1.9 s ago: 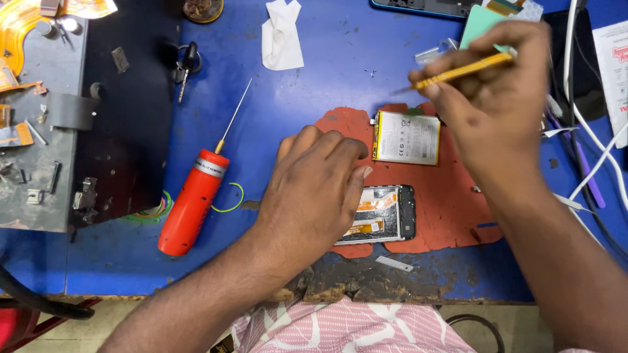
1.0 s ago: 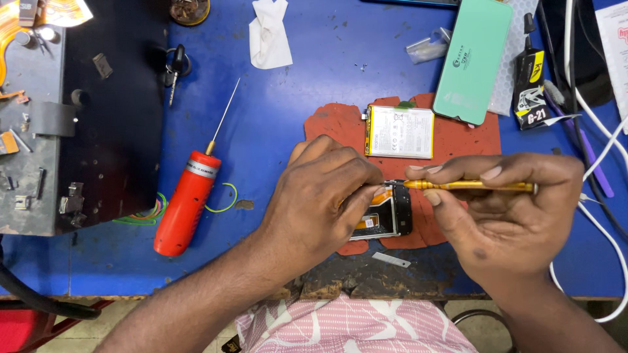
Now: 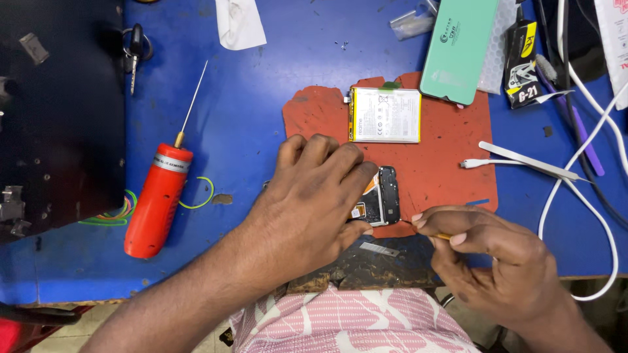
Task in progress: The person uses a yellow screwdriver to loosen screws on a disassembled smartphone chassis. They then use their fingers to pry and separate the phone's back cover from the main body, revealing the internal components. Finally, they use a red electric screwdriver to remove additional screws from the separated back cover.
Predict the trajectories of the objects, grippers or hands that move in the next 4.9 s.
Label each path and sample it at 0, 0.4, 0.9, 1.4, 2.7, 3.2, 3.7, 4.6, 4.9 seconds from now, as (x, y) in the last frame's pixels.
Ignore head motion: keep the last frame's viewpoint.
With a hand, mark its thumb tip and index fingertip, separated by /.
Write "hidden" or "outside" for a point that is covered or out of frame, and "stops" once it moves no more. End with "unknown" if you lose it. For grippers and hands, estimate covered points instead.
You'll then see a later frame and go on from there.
yellow precision screwdriver: (444, 236) (427, 233) (423, 234) (428, 230) (389, 2) (444, 122) (448, 160) (438, 199) (418, 192)
black smartphone chassis: (369, 200) (368, 200) (367, 201) (366, 200) (355, 200) (355, 200) (355, 200) (367, 196) (367, 196)
left hand: (363, 236)/(370, 170) (363, 236)/(368, 170) (362, 236)/(367, 172) (362, 234)/(366, 172) (337, 161)/(332, 145) (355, 171)/(350, 138) (360, 179)/(352, 168) (360, 222)/(363, 168) (362, 220)/(362, 168)
right hand: (432, 240)/(464, 237) (415, 238)/(452, 227) (418, 244)/(447, 242) (420, 236)/(447, 230) (376, 21)/outside (428, 133)/(480, 95) (423, 167)/(479, 146) (416, 202)/(436, 195) (404, 201)/(435, 171)

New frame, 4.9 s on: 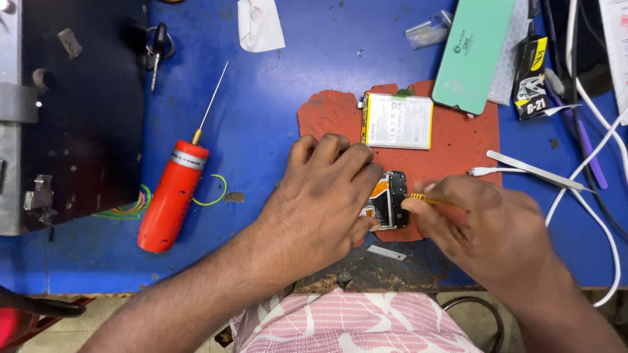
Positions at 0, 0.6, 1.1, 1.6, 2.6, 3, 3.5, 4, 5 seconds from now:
yellow precision screwdriver: (428, 200) (422, 199) (416, 199) (483, 134) (455, 133) (452, 142) (452, 152) (495, 171) (430, 212)
black smartphone chassis: (377, 203) (374, 205) (368, 206) (365, 207) (359, 206) (359, 206) (359, 206) (359, 206) (369, 207)
left hand: (373, 226)/(374, 175) (369, 230)/(373, 176) (364, 188)/(363, 166) (353, 182)/(357, 159) (371, 174)/(364, 142) (364, 170)/(359, 159) (362, 170)/(358, 162) (356, 170)/(361, 161) (361, 183)/(372, 167)
right hand: (413, 208)/(445, 180) (413, 221)/(429, 216) (414, 209)/(430, 200) (450, 150)/(490, 119) (433, 141)/(487, 108) (430, 151)/(483, 119) (429, 160)/(480, 135) (469, 171)/(526, 166) (425, 226)/(438, 214)

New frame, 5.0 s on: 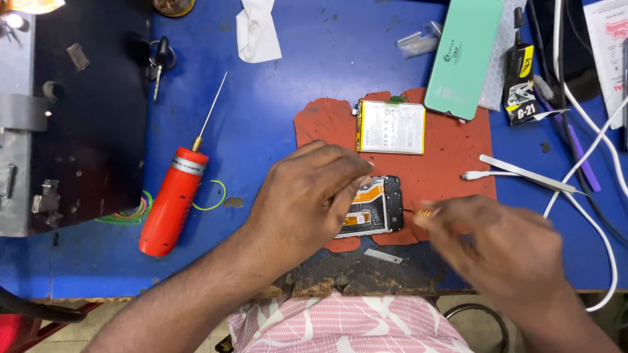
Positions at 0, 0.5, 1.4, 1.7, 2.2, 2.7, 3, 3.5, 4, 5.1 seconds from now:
yellow precision screwdriver: (426, 213) (430, 209) (466, 201) (462, 202) (459, 202) (469, 207) (445, 218) (433, 226) (406, 215) (430, 212)
left hand: (357, 184)/(366, 168) (364, 193)/(364, 182) (375, 205)/(368, 190) (373, 206)/(369, 191) (376, 206)/(374, 193) (374, 204)/(364, 193) (361, 184)/(357, 178) (360, 182)/(358, 174) (354, 191)/(362, 175) (370, 213)/(353, 202)
right hand: (421, 226)/(434, 214) (414, 225)/(434, 203) (435, 210)/(469, 185) (439, 205)/(499, 186) (434, 204)/(494, 187) (442, 205)/(507, 193) (428, 222)/(462, 207) (410, 226)/(434, 214) (403, 231)/(423, 211) (410, 218)/(435, 191)

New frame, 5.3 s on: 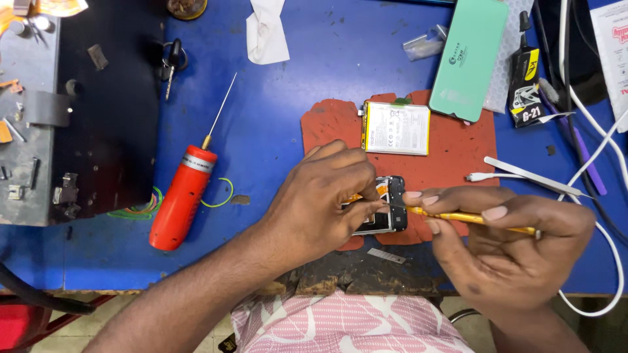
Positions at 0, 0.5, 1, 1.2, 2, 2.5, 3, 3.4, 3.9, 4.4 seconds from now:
yellow precision screwdriver: (465, 218) (447, 218) (463, 210) (457, 210) (454, 203) (438, 201) (478, 72) (418, 31) (473, 135) (461, 158)
black smartphone chassis: (375, 213) (375, 213) (378, 210) (378, 208) (378, 208) (377, 207) (372, 206) (360, 205) stops
left hand: (383, 213)/(362, 200) (374, 209)/(358, 202) (387, 246)/(394, 175) (380, 245)/(381, 178) (378, 244)/(381, 180) (379, 244)/(382, 178) (384, 231)/(375, 174) (359, 164)/(354, 140) (370, 164)/(360, 136) (372, 175)/(361, 166)
right hand: (438, 216)/(502, 202) (422, 222)/(466, 205) (445, 214)/(478, 196) (442, 214)/(476, 199) (423, 210)/(451, 187) (424, 214)/(444, 201) (446, 84)/(493, 57) (404, 43)/(431, 13) (443, 139)/(497, 126) (437, 162)/(486, 145)

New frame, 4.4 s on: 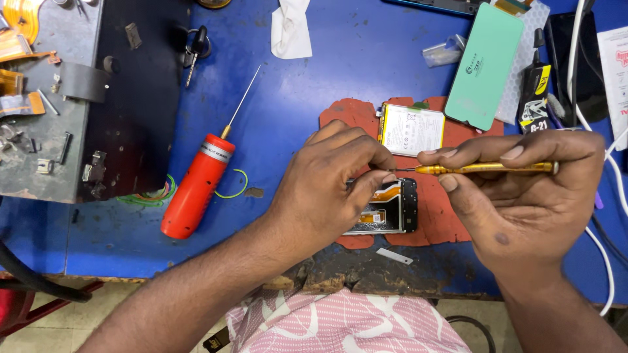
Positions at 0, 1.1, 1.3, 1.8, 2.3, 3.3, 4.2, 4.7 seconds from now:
yellow precision screwdriver: (481, 168) (462, 195) (463, 196) (445, 191) (464, 192) (501, 196) (502, 223) (502, 223)
black smartphone chassis: (377, 210) (389, 210) (389, 210) (389, 210) (391, 214) (391, 207) (436, 192) (453, 191)
left hand: (389, 179)/(380, 170) (384, 249)/(393, 175) (381, 247)/(392, 177) (381, 246)/(393, 178) (383, 245)/(394, 179) (381, 229)/(376, 215) (446, 243)/(454, 133) (461, 147)/(487, 81)
right hand: (456, 171)/(508, 156) (449, 198)/(484, 185) (443, 196)/(476, 184) (438, 205)/(455, 190) (432, 204)/(445, 185) (477, 194)/(517, 176) (449, 266)/(453, 259) (401, 278)/(407, 263)

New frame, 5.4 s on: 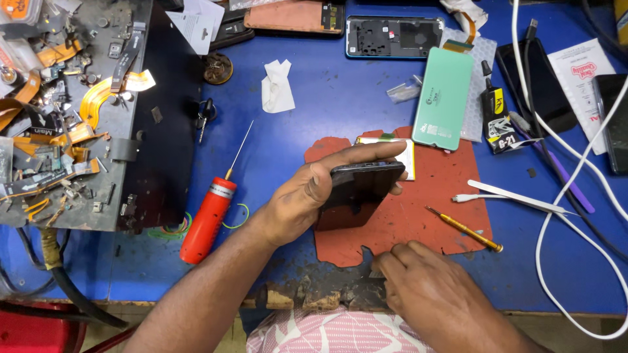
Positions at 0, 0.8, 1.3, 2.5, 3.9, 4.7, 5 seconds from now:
black smartphone chassis: (357, 194) (356, 187) (365, 193) (379, 216) (388, 229) stops
small flat metal blade: (378, 275) (389, 248) hidden (403, 212) hidden (400, 232) (398, 239)
left hand: (314, 174)/(393, 145) (318, 151)/(398, 148) (348, 154)/(403, 176) (424, 243)/(377, 220) (424, 252)/(379, 232) (424, 254)/(382, 230) (417, 249)/(375, 228)
right hand: (393, 295)/(380, 268) (400, 264)/(392, 247) (391, 175)/(395, 163) (432, 219)/(420, 203) (427, 259)/(422, 233) (423, 246)/(415, 245) (424, 254)/(415, 238)

